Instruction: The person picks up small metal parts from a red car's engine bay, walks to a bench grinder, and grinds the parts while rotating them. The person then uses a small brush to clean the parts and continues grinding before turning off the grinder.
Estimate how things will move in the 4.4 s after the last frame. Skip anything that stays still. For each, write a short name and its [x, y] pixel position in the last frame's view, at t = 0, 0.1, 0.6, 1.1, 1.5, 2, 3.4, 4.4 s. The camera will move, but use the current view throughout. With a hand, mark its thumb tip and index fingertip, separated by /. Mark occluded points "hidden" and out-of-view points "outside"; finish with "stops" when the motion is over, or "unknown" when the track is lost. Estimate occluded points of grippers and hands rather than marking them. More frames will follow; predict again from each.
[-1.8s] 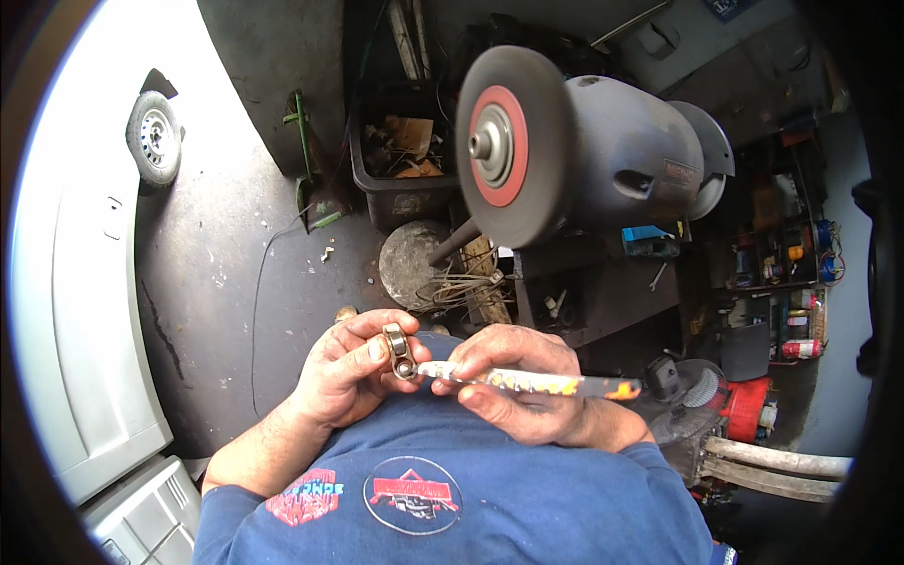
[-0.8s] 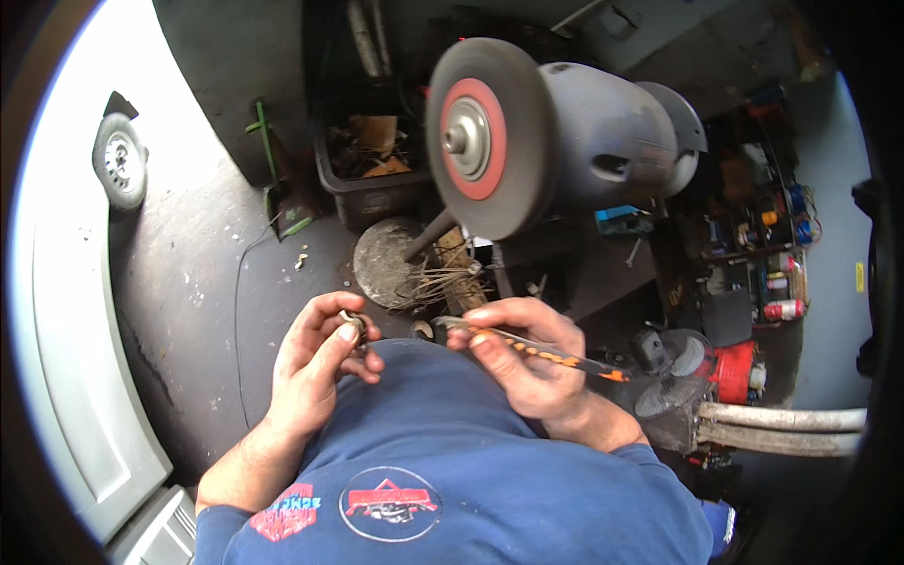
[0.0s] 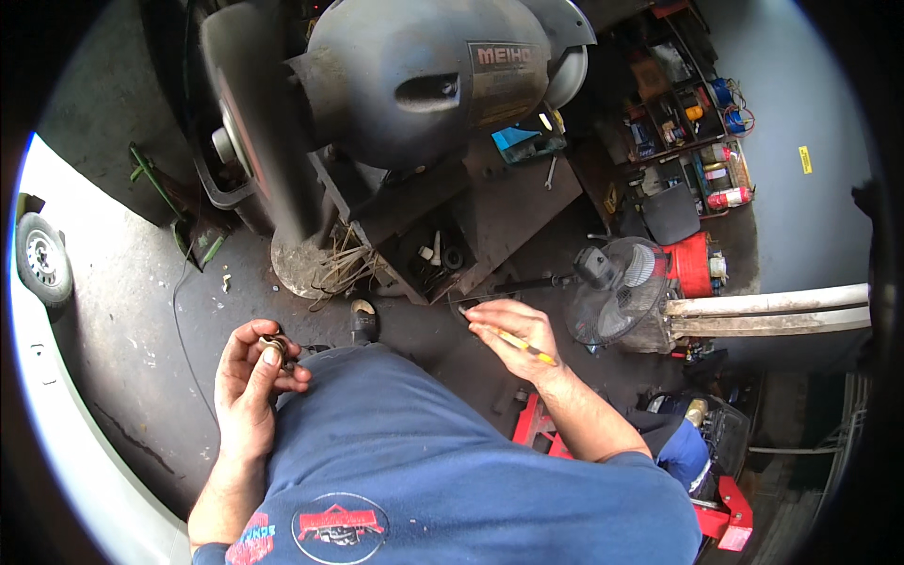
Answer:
small metal rocker arm: [277, 352] [280, 353] [273, 352] [271, 387] [271, 395] [270, 399] [299, 434] [291, 412]
orange and black hacksaw blade scraper: [514, 340] [529, 296] [516, 305] [407, 400] [378, 407] [363, 401] [386, 410] [393, 405]
left hand: [272, 347]/[273, 326] [273, 350]/[272, 327] [262, 356]/[265, 323] [246, 393]/[268, 345] [247, 401]/[273, 353] [239, 395]/[278, 357] [274, 434]/[316, 397] [266, 420]/[290, 372]
right hand: [476, 322]/[472, 305] [497, 283]/[491, 275] [485, 298]/[483, 298] [343, 418]/[316, 390] [311, 428]/[284, 407] [314, 410]/[270, 392] [315, 449]/[289, 452] [328, 420]/[298, 415]

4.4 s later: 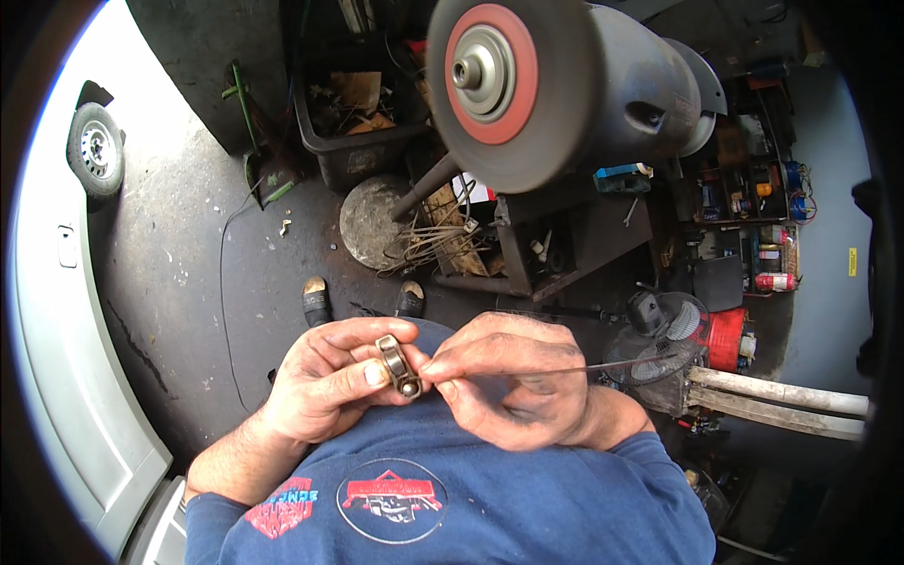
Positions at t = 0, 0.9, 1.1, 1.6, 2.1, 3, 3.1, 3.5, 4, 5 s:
small metal rocker arm: [398, 366] [400, 372] [399, 374] [404, 373] [400, 365] [392, 354] [391, 353] [386, 355] stops
orange and black hacksaw blade scraper: [540, 373] [538, 354] [537, 350] [537, 354] [537, 343] [541, 333] [541, 330] [537, 333] [533, 343] [548, 364]
left hand: [371, 368]/[405, 324] [377, 362]/[415, 333] [377, 366]/[416, 338] [387, 362]/[419, 337] [382, 354]/[417, 329] [367, 347]/[402, 313] [368, 348]/[399, 310] [360, 354]/[388, 309] [361, 357]/[386, 313] [358, 369]/[377, 316]
right hand: [454, 380]/[436, 366] [439, 386]/[419, 362] [439, 383]/[422, 365] [436, 384]/[420, 360] [437, 377]/[419, 358] [430, 367]/[420, 335] [430, 367]/[417, 342] [426, 367]/[417, 343] [426, 368]/[416, 346] [453, 372]/[439, 356]

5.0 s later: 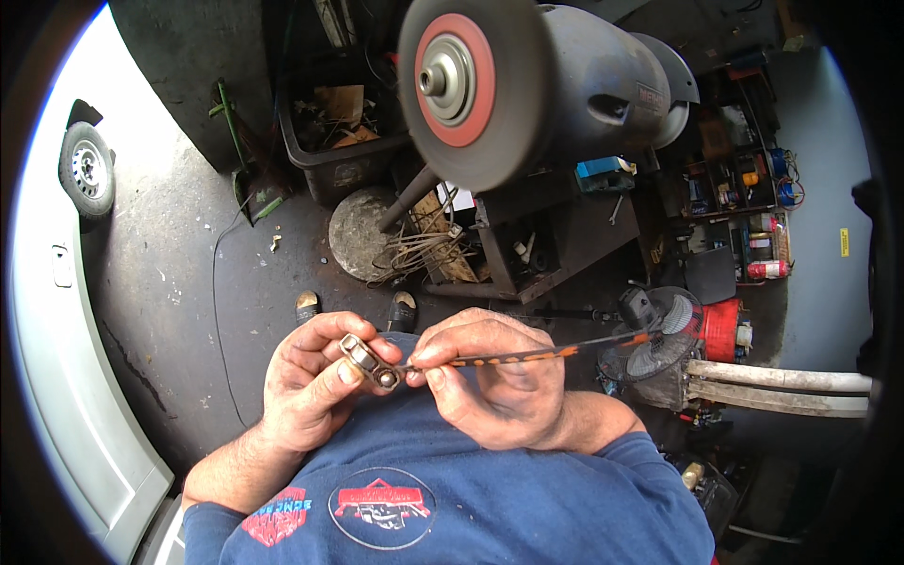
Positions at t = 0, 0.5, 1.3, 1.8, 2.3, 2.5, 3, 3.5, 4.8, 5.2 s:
small metal rocker arm: [369, 360] [367, 352] [356, 342] [361, 340] [362, 335] [361, 331] [367, 334] [370, 343] [375, 356] [374, 351]
orange and black hacksaw blade scraper: [530, 356] [521, 371] [511, 354] [512, 352] [513, 330] [510, 318] [509, 316] [504, 313] [514, 341] [517, 337]
left hand: [345, 370]/[362, 319] [345, 364]/[354, 314] [339, 352]/[343, 307] [353, 351]/[352, 305] [358, 349]/[353, 301] [357, 346]/[354, 295] [358, 342]/[364, 290] [358, 351]/[371, 302] [362, 360]/[380, 311] [359, 357]/[378, 307]
right hand: [437, 369]/[421, 353] [423, 379]/[411, 359] [407, 369]/[397, 341] [407, 356]/[397, 327] [410, 347]/[398, 319] [413, 339]/[401, 311] [409, 350]/[395, 322] [409, 352]/[393, 327] [413, 374]/[395, 354] [414, 369]/[399, 351]

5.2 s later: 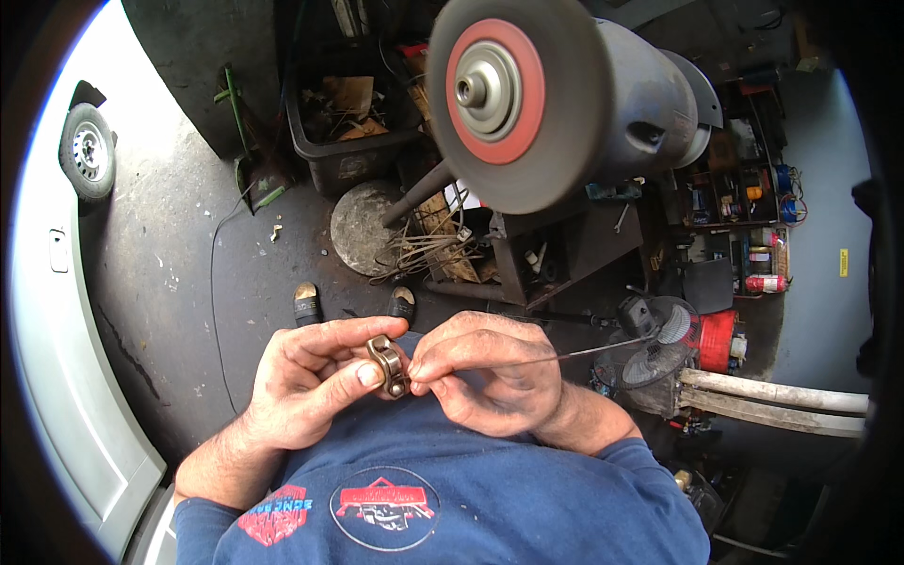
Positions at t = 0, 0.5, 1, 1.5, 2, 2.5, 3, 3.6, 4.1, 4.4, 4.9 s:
small metal rocker arm: [388, 366] [391, 359] [392, 355] [392, 360] [395, 366] [392, 371] [395, 370] [396, 374] [392, 381] [385, 368] [384, 348]
orange and black hacksaw blade scraper: [537, 360] [539, 347] [538, 346] [542, 348] [546, 374] [544, 379] [534, 370] [538, 387] [535, 399] [533, 373] [530, 370]
left hand: [375, 373]/[393, 320] [378, 366]/[397, 314] [381, 363]/[396, 308] [380, 362]/[402, 313] [379, 375]/[403, 326] [380, 379]/[401, 328] [381, 376]/[402, 325] [381, 374]/[407, 330] [379, 380]/[405, 337] [371, 368]/[380, 334] [380, 354]/[385, 323]
right hand: [431, 387]/[419, 371] [433, 381]/[421, 364] [435, 373]/[423, 359] [440, 389]/[428, 372] [442, 387]/[439, 367] [435, 395]/[427, 378] [439, 398]/[431, 373] [433, 399]/[428, 393] [428, 412]/[420, 407] [433, 391]/[420, 374] [444, 387]/[435, 365]

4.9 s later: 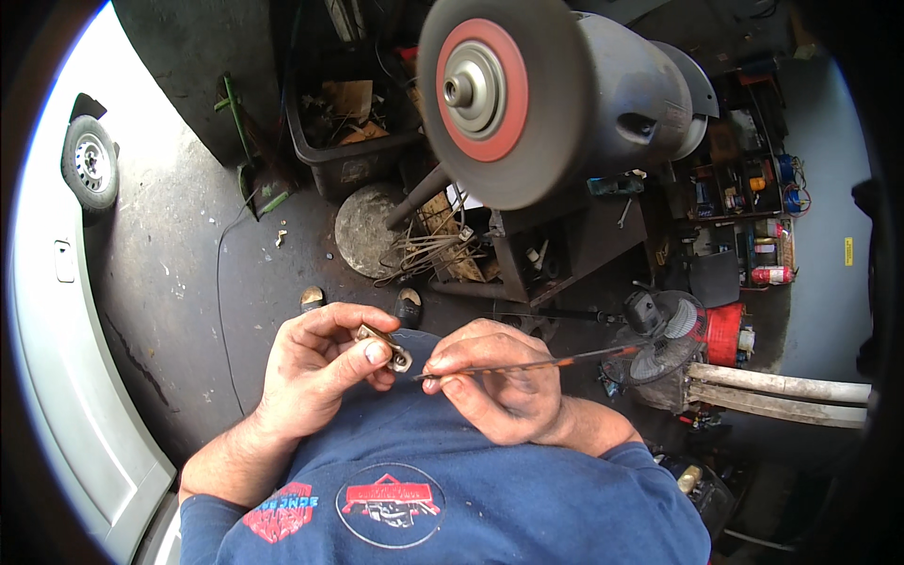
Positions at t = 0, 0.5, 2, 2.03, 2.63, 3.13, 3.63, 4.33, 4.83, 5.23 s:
small metal rocker arm: [384, 347] [398, 377] [393, 416] [394, 417] [402, 396] [399, 387] [393, 373] stops
orange and black hacksaw blade scraper: [528, 366] [547, 375] [541, 408] [539, 410] [550, 393] [542, 395] [549, 381] [549, 376] [547, 381] [545, 384]
left hand: [381, 353]/[385, 323] [405, 397]/[394, 357] [405, 423]/[389, 401] [406, 423]/[389, 401] [414, 404]/[400, 380] [408, 397]/[396, 370] [399, 395]/[379, 357] [398, 393]/[390, 352] [399, 399]/[387, 359] [399, 400]/[385, 361]
right hand: [444, 385]/[434, 362] [447, 378]/[444, 360] [452, 415]/[445, 393] [450, 416]/[444, 394] [459, 395]/[456, 373] [450, 386]/[441, 372] [457, 371]/[448, 350] [456, 379]/[452, 358] [453, 375]/[447, 362] [450, 371]/[439, 353]

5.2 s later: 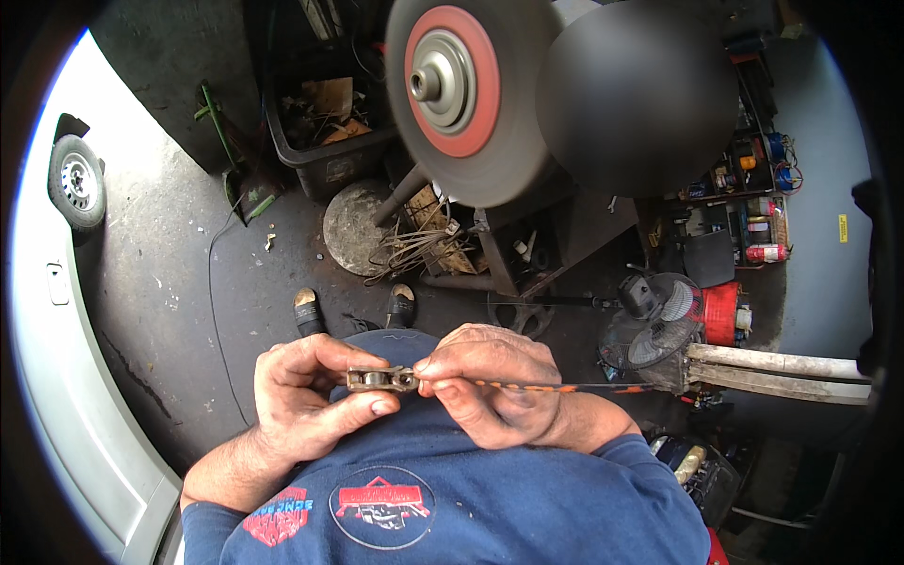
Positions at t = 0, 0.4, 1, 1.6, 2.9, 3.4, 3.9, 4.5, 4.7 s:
orange and black hacksaw blade scraper: [534, 387] [534, 391] [542, 374] [530, 338] [520, 341] [518, 329] [524, 333] [531, 377] [524, 406]
left hand: [387, 407]/[371, 369] [392, 408]/[375, 372] [391, 411]/[373, 369] [397, 402]/[381, 365] [380, 390]/[361, 353] [382, 388]/[364, 351] [384, 387]/[367, 350] [386, 383]/[368, 351] [392, 386]/[376, 354]
right hand: [436, 377]/[421, 361] [436, 383]/[423, 372] [446, 386]/[440, 366] [449, 370]/[434, 354] [441, 359]/[427, 343] [444, 353]/[428, 335] [449, 356]/[431, 336] [439, 371]/[427, 348] [438, 381]/[430, 357]

